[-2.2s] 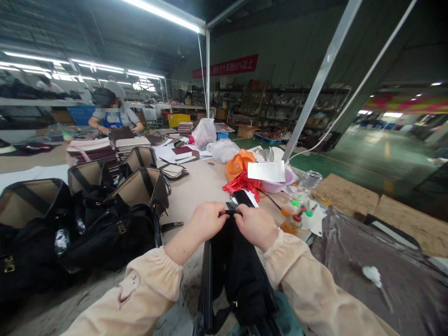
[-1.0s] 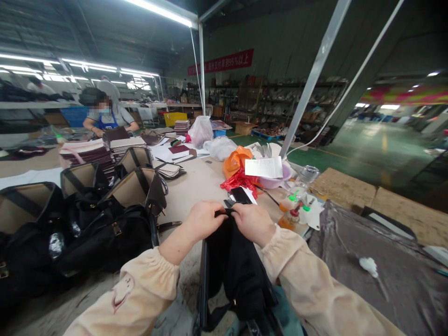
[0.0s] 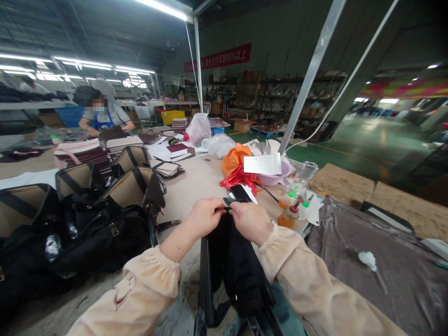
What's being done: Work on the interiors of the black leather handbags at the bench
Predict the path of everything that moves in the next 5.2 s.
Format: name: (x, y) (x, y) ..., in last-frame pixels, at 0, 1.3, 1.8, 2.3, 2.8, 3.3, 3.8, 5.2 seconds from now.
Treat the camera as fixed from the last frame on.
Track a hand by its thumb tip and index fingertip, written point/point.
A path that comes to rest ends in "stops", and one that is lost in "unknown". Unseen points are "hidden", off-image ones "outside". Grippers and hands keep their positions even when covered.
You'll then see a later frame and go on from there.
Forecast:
black leather handbag: (234, 271) hidden hidden (236, 255) (237, 274) (237, 275) (228, 275) (234, 273)

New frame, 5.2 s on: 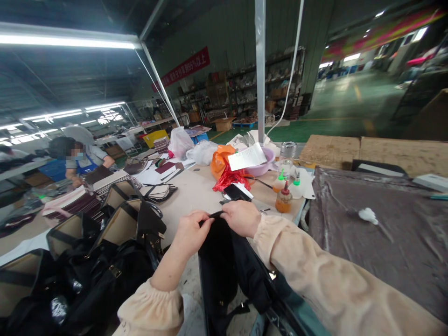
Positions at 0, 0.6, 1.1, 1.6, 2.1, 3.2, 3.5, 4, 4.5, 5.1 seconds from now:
left hand: (212, 219)/(212, 223) (205, 217)/(208, 214) (209, 217)/(211, 216) (203, 218)/(210, 217) (206, 217)/(209, 216) (199, 216)/(200, 218) (206, 217)/(207, 217) (201, 215)/(203, 219) (203, 218)/(202, 218) (192, 217)/(197, 218)

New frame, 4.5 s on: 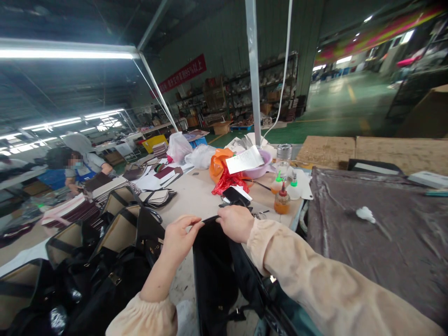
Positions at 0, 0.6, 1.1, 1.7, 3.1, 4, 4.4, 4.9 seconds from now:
black leather handbag: (231, 278) (231, 278) (230, 279) (230, 281) (233, 278) (233, 279) (235, 279) (240, 280)
left hand: (201, 222)/(200, 222) (190, 222)/(195, 223) (200, 223)/(202, 221) (198, 222)/(201, 226) (205, 222)/(207, 221) (211, 229)/(210, 221) (210, 224)/(210, 224) (210, 221)/(210, 223)

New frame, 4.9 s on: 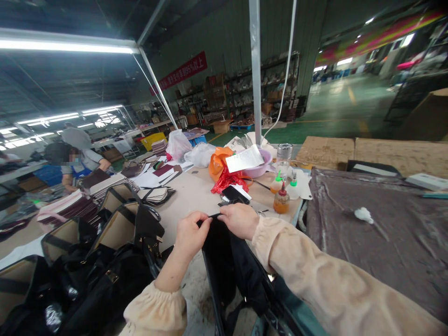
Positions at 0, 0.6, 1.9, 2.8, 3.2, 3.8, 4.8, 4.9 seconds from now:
left hand: (210, 219)/(210, 222) (208, 218)/(208, 222) (208, 218)/(209, 221) (208, 224)/(206, 219) (201, 226)/(200, 222) (201, 223)/(201, 225) stops

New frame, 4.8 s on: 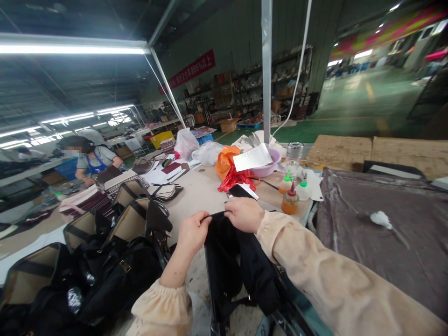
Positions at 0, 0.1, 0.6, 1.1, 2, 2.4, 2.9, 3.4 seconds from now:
black leather handbag: (242, 275) (242, 275) (242, 274) (242, 273) (247, 272) (247, 273) (244, 272) (235, 253)
left hand: (210, 218)/(211, 219) (210, 217)/(211, 219) (217, 215)/(217, 219) (221, 215)/(222, 210) (221, 214)/(226, 215) (218, 214)/(222, 216) (210, 221)/(218, 215) (213, 216)/(210, 222)

